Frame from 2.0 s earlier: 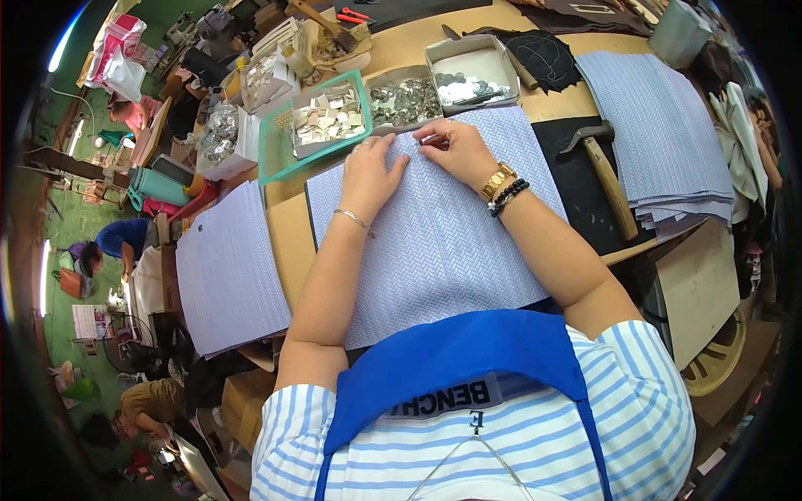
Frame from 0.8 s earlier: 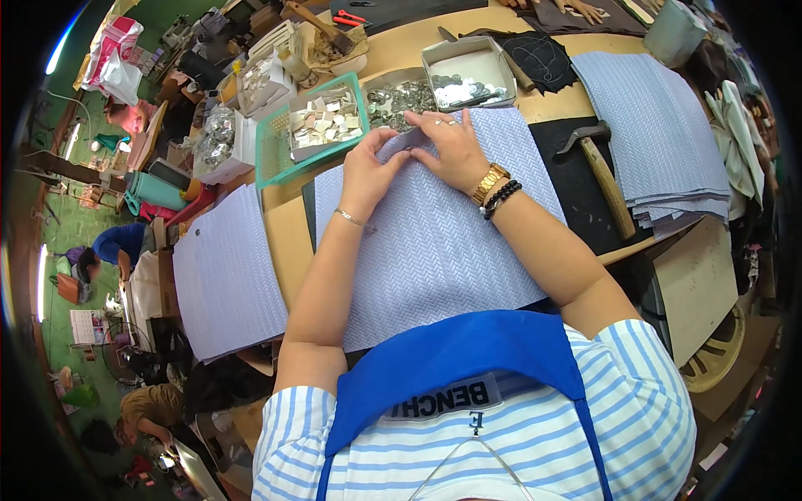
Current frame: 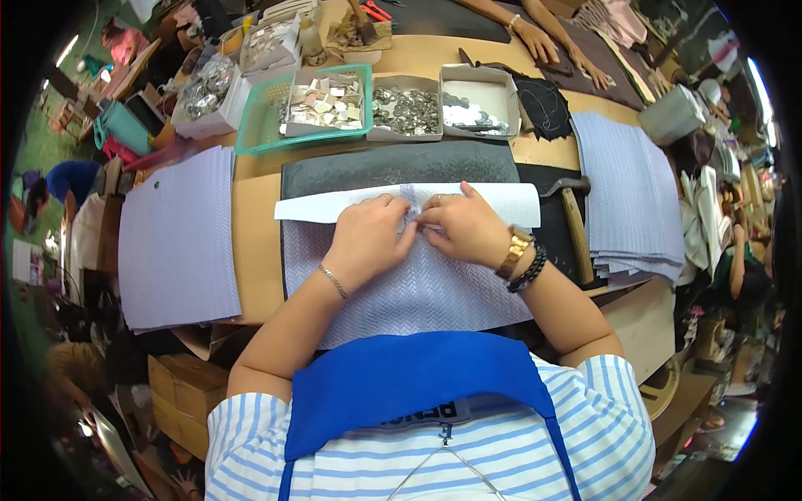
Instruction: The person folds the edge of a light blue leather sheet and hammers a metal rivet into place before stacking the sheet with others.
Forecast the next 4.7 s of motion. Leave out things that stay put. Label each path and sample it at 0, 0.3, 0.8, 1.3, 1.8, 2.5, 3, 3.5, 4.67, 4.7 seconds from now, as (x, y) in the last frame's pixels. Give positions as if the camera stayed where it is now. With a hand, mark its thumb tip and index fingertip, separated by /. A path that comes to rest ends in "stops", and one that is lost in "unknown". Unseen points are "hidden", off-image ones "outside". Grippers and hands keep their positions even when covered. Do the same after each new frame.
small white backing square: hidden hidden (357, 103) (416, 207) (413, 212) (415, 212) (416, 215) hidden hidden hidden
left hand: (405, 229)/(402, 217) (413, 217)/(410, 212) (415, 214)/(413, 206) (412, 215)/(408, 179) (405, 210)/(401, 187) (403, 209)/(402, 188) (403, 215)/(400, 186) (404, 212)/(398, 183) (418, 214)/(416, 211) (417, 214)/(415, 211)
right hand: (428, 225)/(422, 217) (399, 125)/(398, 122) (361, 109)/(359, 108) (422, 207)/(421, 202) (420, 210)/(422, 199) (419, 207)/(430, 197) (420, 209)/(428, 200) (416, 212)/(425, 200) (435, 123)/(437, 118) (438, 115)/(439, 110)

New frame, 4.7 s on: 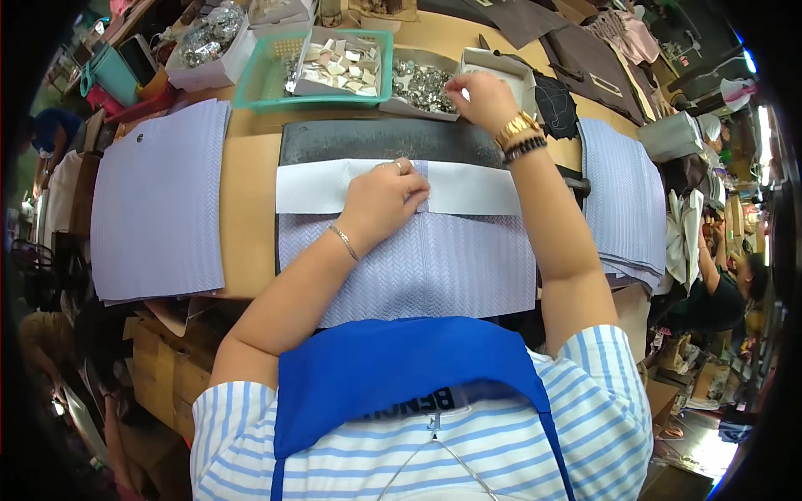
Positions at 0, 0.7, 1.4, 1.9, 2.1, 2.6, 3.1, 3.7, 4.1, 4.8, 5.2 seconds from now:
light blue woven leather sheet: (411, 239) (409, 244) (407, 250) (408, 249) (407, 250) (409, 249) (406, 249) (402, 255) (404, 256) (407, 256) (415, 244)
wooden-handled hammer: (574, 192) (574, 192) (574, 192) (565, 211) (573, 215) (494, 214) (481, 210) (435, 200) (439, 199) (474, 198) (538, 202)
thin metal washer: hidden (493, 94) (417, 180) (422, 191) (422, 188) (423, 188) (420, 190) (419, 193) (418, 194) hidden hidden
left hand: (423, 193)/(421, 189) (421, 191)/(419, 188) (419, 200)/(416, 167) (420, 196)/(418, 187) (416, 192)/(416, 185) (411, 192)/(410, 185) (410, 193)/(408, 186) (421, 205)/(394, 122) (423, 206)/(392, 114) (423, 208)/(393, 116) (360, 194)/(355, 134)
right hand: (452, 96)/(453, 90) (490, 94)/(490, 89) (422, 189)/(420, 181) (557, 205)/(568, 187) (573, 232)/(585, 219) (489, 260)/(504, 216) (485, 255)/(493, 210) (482, 239)/(451, 199) (483, 236)/(452, 197) (491, 241)/(485, 198) (534, 239)/(548, 204)

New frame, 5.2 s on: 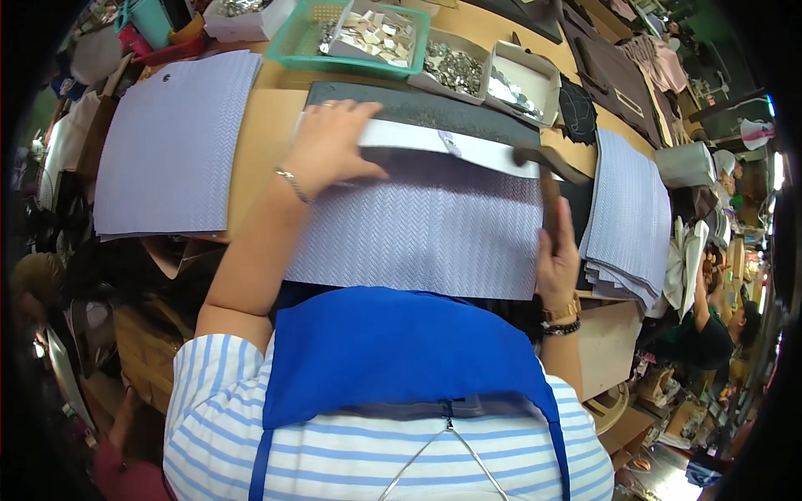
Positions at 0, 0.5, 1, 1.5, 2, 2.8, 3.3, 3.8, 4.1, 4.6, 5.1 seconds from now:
light blue woven leather sheet: (424, 213) (406, 182) (174, 149) (185, 164) (173, 148) stops
light blue woven leather sheet: (630, 209) (630, 209) (625, 201) (635, 218) (476, 182) (403, 202) (418, 215) (409, 214) (400, 214) (407, 214) (407, 214)
wooden-handled hammer: (549, 194) (575, 201) stops
round metal snap rivet: hidden (441, 104) (172, 81) (168, 80) stops
round metal snap rivet: hidden hidden hidden hidden hidden hidden hidden hidden (442, 70) (445, 119) (449, 125)
left hand: (376, 158)/(381, 99) (321, 136)/(315, 132) (108, 130)/(83, 113) (197, 125)/(169, 111) (390, 171)/(406, 154) (295, 207)/(303, 192) (300, 225)/(299, 208) (292, 230)/(287, 235) (288, 229)/(281, 231) (402, 132)/(401, 122) (444, 124)/(446, 118)
right hand: (541, 230)/(559, 196) (553, 226)/(563, 208) (608, 223)/(620, 214) (620, 220)/(637, 219) (552, 193)/(544, 175) (489, 219)/(507, 193) (543, 212)/(558, 192) (464, 77)/(468, 60) (441, 80)/(443, 71) (442, 123)/(447, 113) (447, 131)/(451, 119)

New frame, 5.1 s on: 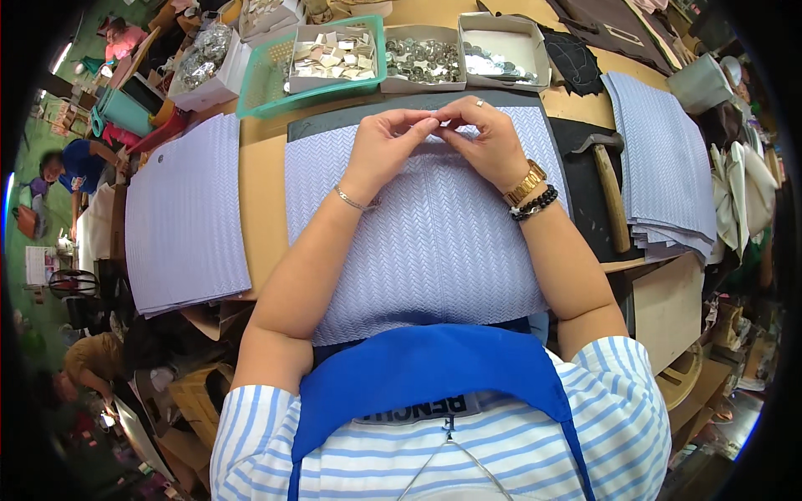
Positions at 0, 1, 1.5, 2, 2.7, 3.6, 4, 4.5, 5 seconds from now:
light blue woven leather sheet: (429, 228) (422, 223) (421, 220) (423, 223) (429, 228) (432, 234) (434, 239) (428, 236) (423, 243)
round metal snap rivet: (440, 121) (428, 130) (422, 128) (419, 130) (421, 132) hidden hidden hidden hidden
small white backing square: hidden hidden hidden hidden hidden hidden (341, 53) (343, 58) (429, 152)
left hand: (433, 122)/(436, 115) (415, 125)/(406, 120) (414, 120)/(408, 118) (416, 122)/(410, 119) (419, 136)/(413, 128) (429, 167)/(422, 165) (432, 163)/(425, 162) (432, 162)/(425, 161) (430, 177)/(417, 127)
right hand: (440, 129)/(439, 115) (435, 142)/(435, 133) (431, 138)/(427, 130) (427, 140)/(424, 131) (431, 139)/(432, 125) (442, 147)/(442, 138) (341, 56)/(344, 52) (348, 62)/(345, 58) (437, 147)/(432, 140)

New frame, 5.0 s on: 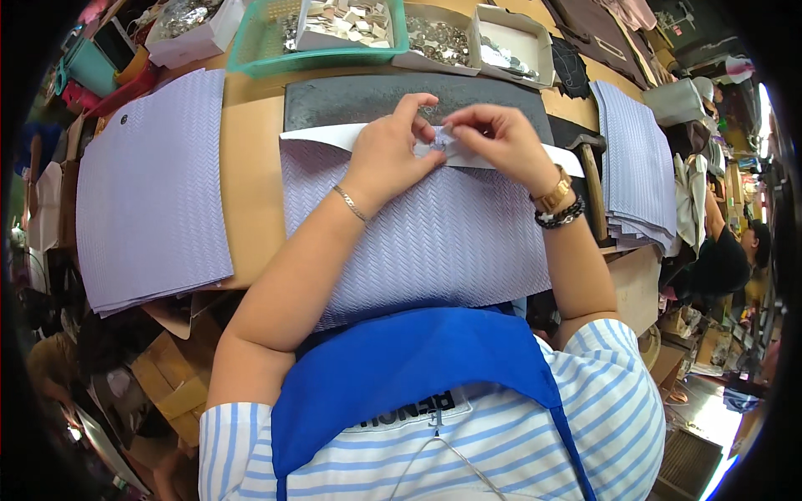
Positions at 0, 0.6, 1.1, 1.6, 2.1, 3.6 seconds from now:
thin metal washer: hidden hidden hidden hidden (500, 58) (434, 134)
left hand: (439, 155)/(431, 104) (428, 135)/(423, 107) (426, 132)/(423, 115) (435, 139)/(430, 136) (437, 139)/(432, 139) (426, 142)/(427, 116)
right hand: (454, 126)/(446, 119) (446, 136)/(454, 130) (443, 137)/(455, 130) (483, 73)/(488, 66) (499, 57)/(505, 58) (451, 144)/(445, 134)

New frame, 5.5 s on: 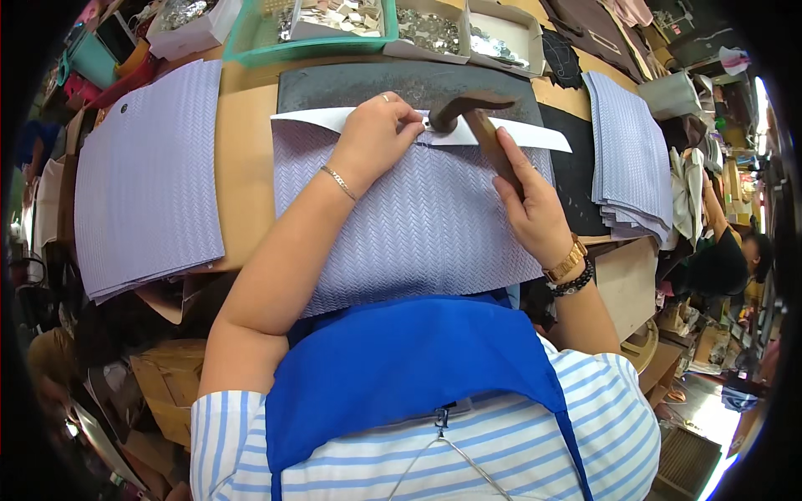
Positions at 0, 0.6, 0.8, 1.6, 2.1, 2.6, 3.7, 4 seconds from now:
light blue woven leather sheet: (420, 207) (407, 207) (398, 209) (428, 184) (327, 144) (155, 165) (133, 177) (133, 177)
light blue woven leather sheet: (629, 147) (629, 147) (629, 147) (629, 147) (635, 148) (639, 151) (443, 160) (422, 166)
wooden-handled hammer: (486, 140) (442, 119) (433, 105) (589, 144) (591, 161) stops
round metal snap rivet: hidden hidden hidden (434, 88) (337, 22) hidden (102, 90) (102, 90)
left hand: (419, 124)/(414, 119) (431, 139)/(387, 46) (432, 139)/(391, 45) (314, 115)/(292, 88) (158, 112)/(160, 113) (146, 174)/(108, 163) (303, 168)/(312, 156) (301, 192)/(288, 160)
right hand: (494, 183)/(497, 131) (503, 147)/(459, 98) (505, 145)/(457, 96) (578, 169)/(592, 139) (624, 156)/(630, 149) (616, 162)/(634, 149) (446, 230)/(433, 182) (615, 433)/(695, 394)

